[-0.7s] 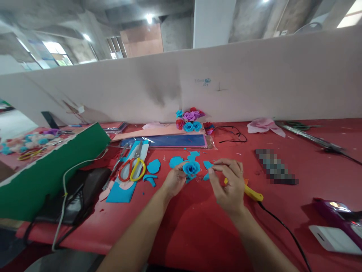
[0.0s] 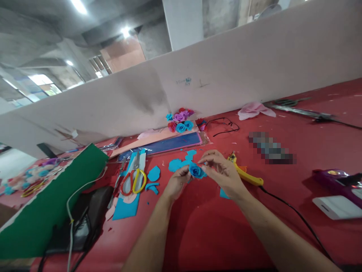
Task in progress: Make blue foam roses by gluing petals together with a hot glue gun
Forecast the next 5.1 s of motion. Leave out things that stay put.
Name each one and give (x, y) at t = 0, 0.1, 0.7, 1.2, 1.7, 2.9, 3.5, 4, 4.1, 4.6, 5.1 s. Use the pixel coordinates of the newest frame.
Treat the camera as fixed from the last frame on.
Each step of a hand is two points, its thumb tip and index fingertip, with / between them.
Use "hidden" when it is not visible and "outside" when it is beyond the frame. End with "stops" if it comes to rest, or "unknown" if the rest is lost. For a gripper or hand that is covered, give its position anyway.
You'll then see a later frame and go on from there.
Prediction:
blue foam rose: (196, 172) (194, 171) (192, 171) (192, 171) (198, 176) (196, 153) (194, 154) (189, 159) (189, 159) (191, 163) (189, 156)
left hand: (194, 174)/(193, 176) (192, 173)/(193, 173) (191, 173)/(191, 174) (192, 175)/(190, 177) (194, 178)/(194, 183) (179, 160)/(181, 167) (194, 165)/(193, 164) (196, 168)/(198, 166) (196, 168)/(197, 165) (200, 170)/(200, 166) (194, 167)/(194, 165)
right hand: (203, 166)/(199, 164) (202, 168)/(199, 166) (201, 171)/(199, 172) (206, 163)/(205, 169) (199, 170)/(196, 171) (194, 169)/(192, 168) (193, 170)/(191, 169) (196, 171)/(193, 173) (196, 171)/(192, 172) (198, 170)/(192, 169) (197, 170)/(193, 167)

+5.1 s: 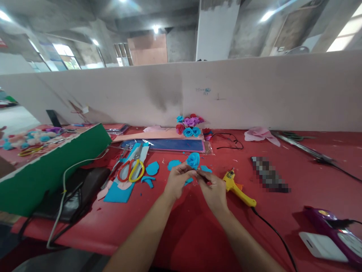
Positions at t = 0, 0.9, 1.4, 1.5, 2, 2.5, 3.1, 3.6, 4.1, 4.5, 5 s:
blue foam rose: (193, 160) (193, 160) (193, 161) (194, 161) (194, 164) (192, 168) (195, 160) (192, 161) (185, 157) (184, 154) (172, 145)
left hand: (196, 172)/(196, 170) (192, 166)/(194, 170) (195, 168)/(198, 170) (195, 169)/(197, 171) (196, 171)/(196, 176) (197, 174)/(195, 179) (194, 171)/(198, 172) (195, 169)/(195, 174) (192, 167)/(192, 168) (193, 167)/(191, 168) (177, 157)/(177, 163)
right hand: (197, 175)/(194, 171) (195, 175)/(191, 173) (194, 176)/(189, 175) (193, 176)/(189, 175) (193, 177)/(189, 176) (196, 177)/(195, 185) (196, 176)/(191, 175) (193, 176)/(188, 172) (194, 175)/(188, 176) (194, 175)/(191, 178) (191, 178)/(189, 179)

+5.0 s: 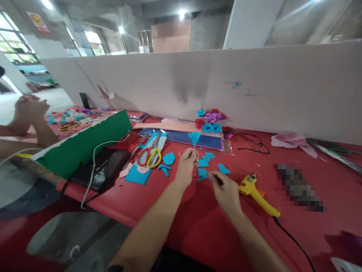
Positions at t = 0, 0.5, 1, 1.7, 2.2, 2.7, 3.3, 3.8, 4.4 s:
blue foam rose: (195, 138) (177, 148) (177, 150) (198, 152) (199, 152) (194, 149) (201, 163) (200, 150) (212, 165)
blue foam petal: (203, 174) (203, 174) (203, 174) (203, 174) (203, 174) (208, 170) (204, 176) (208, 185) (208, 185)
blue foam petal: hidden hidden hidden hidden hidden (205, 171) (195, 187) stops
left hand: (197, 151)/(197, 157) (173, 159)/(171, 158) (170, 157)/(170, 158) (207, 170)/(205, 172) (204, 171)/(204, 172) (199, 166)/(197, 168) (195, 178)/(196, 177) (197, 159)/(198, 166) (210, 172)/(209, 175)

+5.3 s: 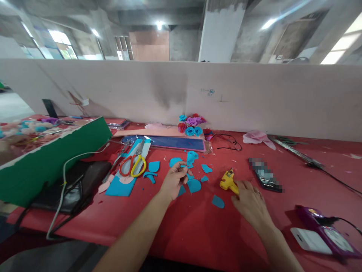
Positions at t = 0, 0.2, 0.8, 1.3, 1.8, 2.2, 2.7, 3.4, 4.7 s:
yellow hot glue gun: (233, 186) (232, 185) (234, 184) (215, 182) (211, 182) (210, 181) (213, 182) (211, 183) (211, 186)
left hand: (189, 167)/(187, 166) (188, 168)/(186, 167) (189, 168)/(187, 168) (190, 171)/(188, 172) (190, 171)/(187, 174) stops
right hand: (239, 194)/(236, 183) (237, 192)/(233, 182) (224, 191)/(217, 188) (210, 189)/(210, 201) (207, 187)/(209, 199) (206, 187)/(210, 199) (207, 188)/(212, 201) (206, 189)/(209, 198) (207, 191)/(212, 200)

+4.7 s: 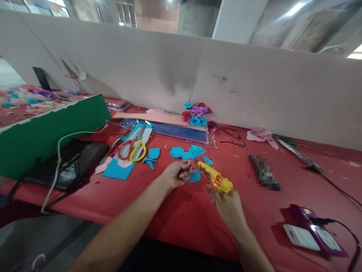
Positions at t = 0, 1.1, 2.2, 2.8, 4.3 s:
blue foam rose: (196, 152) (189, 145) (182, 138) (186, 141) (188, 143)
yellow hot glue gun: (215, 178) (231, 181) (238, 190) stops
blue foam petal: (195, 177) (195, 177) (195, 177) (192, 163) (207, 154)
left hand: (192, 163)/(191, 165) (185, 155)/(183, 158) (182, 149)/(179, 152) (186, 152)/(185, 155) (192, 154)/(189, 159)
right hand: (209, 183)/(212, 192) (230, 186)/(235, 186) (197, 167)/(196, 162) (198, 162)/(199, 164) (210, 155)/(209, 156)

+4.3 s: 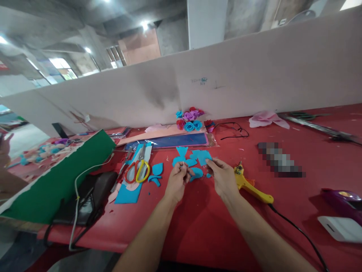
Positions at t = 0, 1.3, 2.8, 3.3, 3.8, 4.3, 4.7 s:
blue foam rose: (182, 153) (187, 152) (190, 154) (192, 157) (192, 157) (190, 156) (194, 159)
blue foam petal: (204, 158) (197, 151) (195, 153) (197, 155) (196, 156) (193, 154) (197, 157)
left hand: (188, 163)/(188, 167) (194, 164)/(192, 165) (194, 167)/(195, 166) (196, 168)/(197, 166) (195, 168)/(196, 166) (193, 166)/(193, 169) (196, 169)/(198, 172)
right hand: (206, 158)/(206, 160) (194, 160)/(191, 156) (193, 165)/(194, 160) (192, 165)/(191, 157) (190, 165)/(190, 158) (207, 162)/(206, 151) (202, 162)/(203, 151)

